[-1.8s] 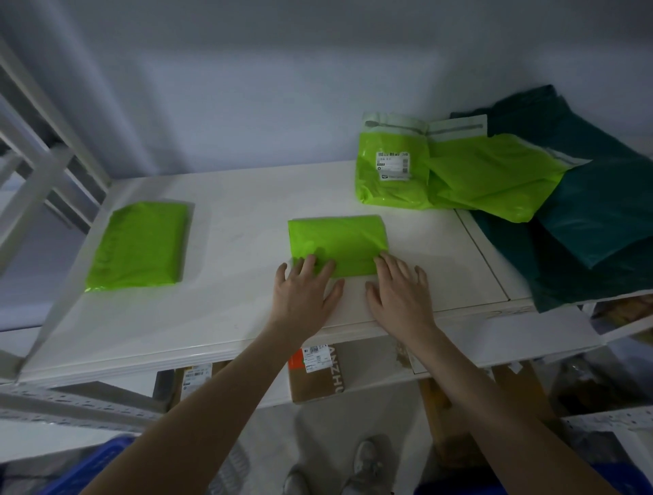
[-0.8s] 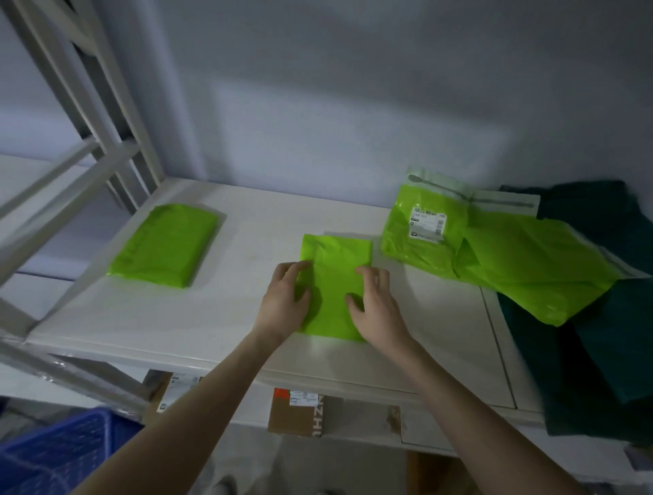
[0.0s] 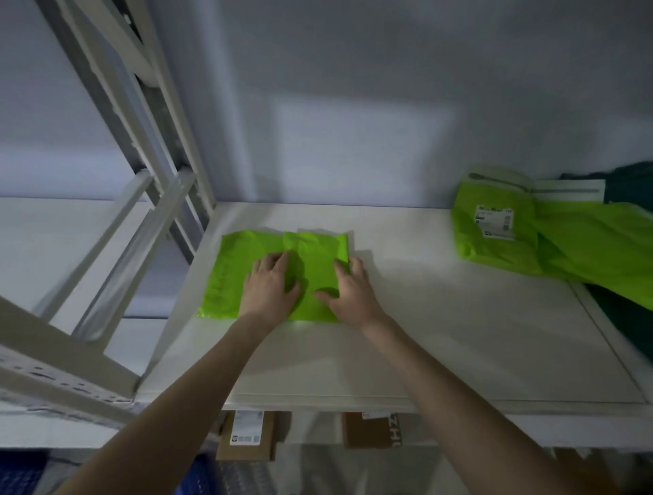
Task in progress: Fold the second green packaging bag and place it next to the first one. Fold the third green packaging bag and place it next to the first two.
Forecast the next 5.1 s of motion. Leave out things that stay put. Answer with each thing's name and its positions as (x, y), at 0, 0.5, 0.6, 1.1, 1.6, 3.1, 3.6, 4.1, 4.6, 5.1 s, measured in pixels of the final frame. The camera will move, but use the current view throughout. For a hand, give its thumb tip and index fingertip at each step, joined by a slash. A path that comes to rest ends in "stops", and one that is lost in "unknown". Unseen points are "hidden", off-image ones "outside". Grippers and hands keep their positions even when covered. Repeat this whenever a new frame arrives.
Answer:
lime green packaging bag: (606, 245) (606, 245) (606, 245) (606, 245) (606, 245) (622, 238) (572, 217) (519, 234) (450, 273) (423, 323)
left hand: (298, 278)/(285, 249) (295, 280)/(282, 253) (295, 278)/(281, 253) (363, 255)/(353, 223) (543, 242)/(525, 211) outside/(649, 238) (584, 209)/(555, 214) (552, 218)/(542, 216) (459, 259)/(451, 251) (411, 312)/(397, 275)
right hand: (314, 291)/(336, 259) (313, 292)/(329, 258) (313, 290)/(329, 259) (391, 251)/(400, 228) (578, 243)/(587, 220) outside outside (597, 227)/(594, 219) (507, 271)/(509, 257) (464, 316)/(484, 284)

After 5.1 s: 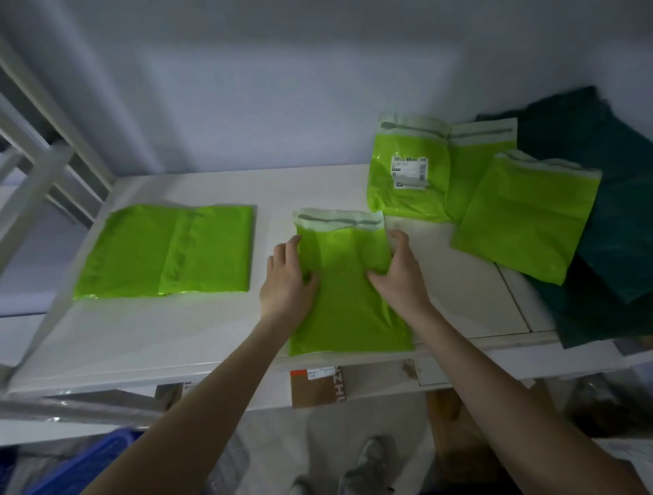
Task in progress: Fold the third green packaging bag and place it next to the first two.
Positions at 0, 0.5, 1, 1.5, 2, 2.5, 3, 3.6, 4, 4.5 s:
lime green packaging bag: (346, 283) (343, 274) (341, 277) (342, 289) (340, 288) (341, 288) (342, 288) (342, 287) (347, 269) (352, 261)
left hand: (311, 271)/(296, 235) (335, 285)/(334, 271) (341, 301)/(331, 271) (323, 247)/(322, 225) (333, 260)/(327, 228) (336, 260)/(297, 224) (302, 272)/(275, 245) (304, 290)/(300, 273) (301, 274)/(294, 271) (304, 252)/(305, 244)
right hand: (366, 270)/(386, 235) (337, 295)/(340, 278) (337, 309)/(341, 268) (353, 256)/(354, 233) (338, 259)/(342, 229) (345, 252)/(372, 223) (381, 268)/(405, 253) (367, 294)/(387, 279) (386, 277)/(387, 270) (391, 261)/(385, 257)

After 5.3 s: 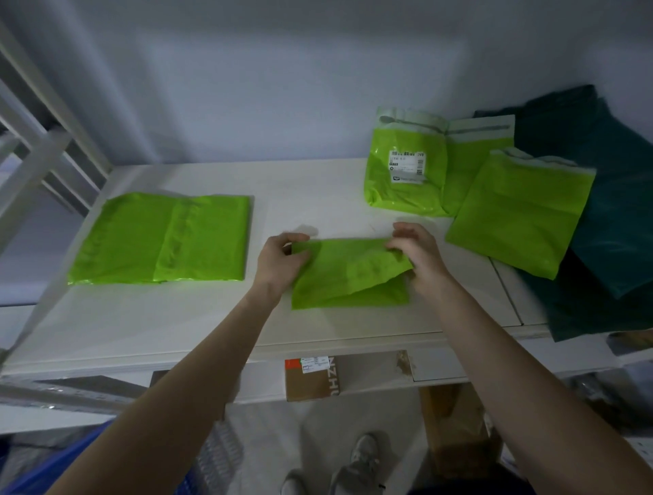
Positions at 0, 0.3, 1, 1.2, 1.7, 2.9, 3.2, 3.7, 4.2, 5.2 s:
left hand: (306, 255)/(309, 240) (311, 257)/(306, 234) (296, 252)/(286, 234) (298, 248)/(288, 232) (298, 257)/(303, 252) (328, 265)/(331, 238) (329, 267)/(328, 238) (308, 258)/(309, 230) (287, 317)/(305, 297) (322, 301)/(308, 303)
right hand: (383, 244)/(390, 227) (379, 241)/(395, 243) (388, 253)/(400, 239) (392, 258)/(401, 242) (385, 263)/(396, 247) (337, 261)/(341, 240) (338, 266)/(359, 233) (350, 266)/(359, 241) (312, 319)/(319, 303) (341, 313)/(353, 298)

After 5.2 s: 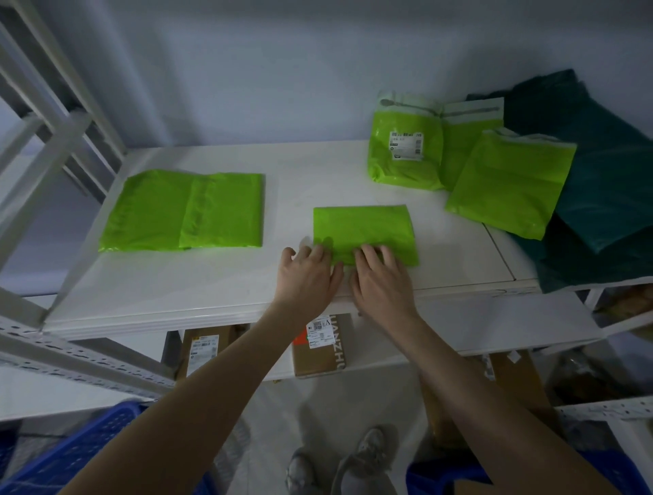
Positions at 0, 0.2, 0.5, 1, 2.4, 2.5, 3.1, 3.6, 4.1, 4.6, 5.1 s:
lime green packaging bag: (364, 235) (366, 234) (368, 233) (368, 234) (367, 240) (367, 239) (361, 236) (298, 191) (183, 200) (161, 210) (158, 209)
left hand: (337, 261)/(322, 266) (355, 261)/(351, 241) (355, 268)/(348, 253) (356, 272)/(346, 258) (370, 233)/(354, 202) (371, 233)/(354, 202) (358, 217)/(310, 182) (264, 176)/(247, 165) (137, 178)/(126, 170) (115, 191)/(114, 179) (123, 189)/(109, 166)
right hand: (354, 272)/(363, 261) (359, 270)/(366, 261) (390, 268)/(396, 261) (405, 273)/(410, 265) (374, 230)/(375, 210) (371, 231)/(376, 207) (371, 234)/(378, 223) (306, 192)/(323, 185) (201, 194)/(209, 175) (173, 201)/(182, 188) (174, 199)/(186, 181)

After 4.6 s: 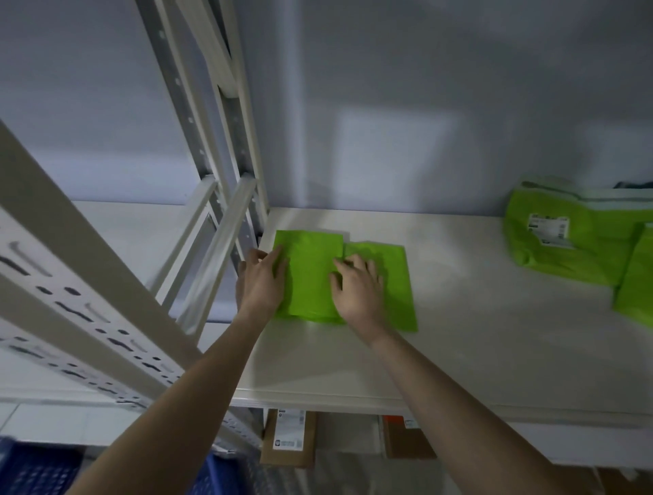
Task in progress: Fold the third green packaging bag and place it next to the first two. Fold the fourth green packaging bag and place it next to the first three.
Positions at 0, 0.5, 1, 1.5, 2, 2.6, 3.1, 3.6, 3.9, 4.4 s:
lime green packaging bag: (640, 281) (640, 281) (640, 281) (640, 281) (621, 289) (622, 294) (578, 260) (477, 312) stops
left hand: (283, 257)/(276, 243) (292, 257)/(279, 232) (396, 234)/(382, 203) (581, 234)/(563, 199) outside/(640, 239) outside (649, 264)/(633, 232) (517, 327)/(494, 306) (507, 331)/(483, 316) (547, 355)/(513, 317)
right hand: (333, 272)/(336, 257) (337, 271)/(343, 252) (439, 253)/(441, 237) (640, 257)/(644, 238) outside outside outside (576, 332)/(574, 304) (575, 341)/(575, 318) (552, 350)/(530, 319)

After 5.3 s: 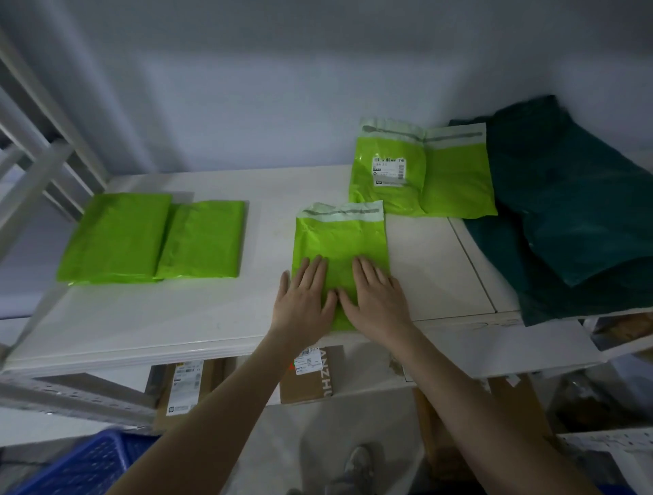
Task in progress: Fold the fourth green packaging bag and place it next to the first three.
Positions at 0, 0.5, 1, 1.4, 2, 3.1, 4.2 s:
lime green packaging bag: (341, 264) (343, 274) (341, 274) (341, 273) (340, 271) (343, 279) (350, 257)
left hand: (337, 288)/(324, 256) (324, 243)/(315, 220) (336, 250)/(329, 222) (335, 249)/(319, 222) (329, 242)/(305, 214) (298, 261)/(293, 256) (312, 244)/(314, 225)
right hand: (338, 286)/(356, 254) (348, 244)/(352, 220) (338, 242)/(333, 223) (340, 243)/(348, 216) (344, 235)/(362, 210) (378, 267)/(385, 270) (421, 210)/(392, 222)

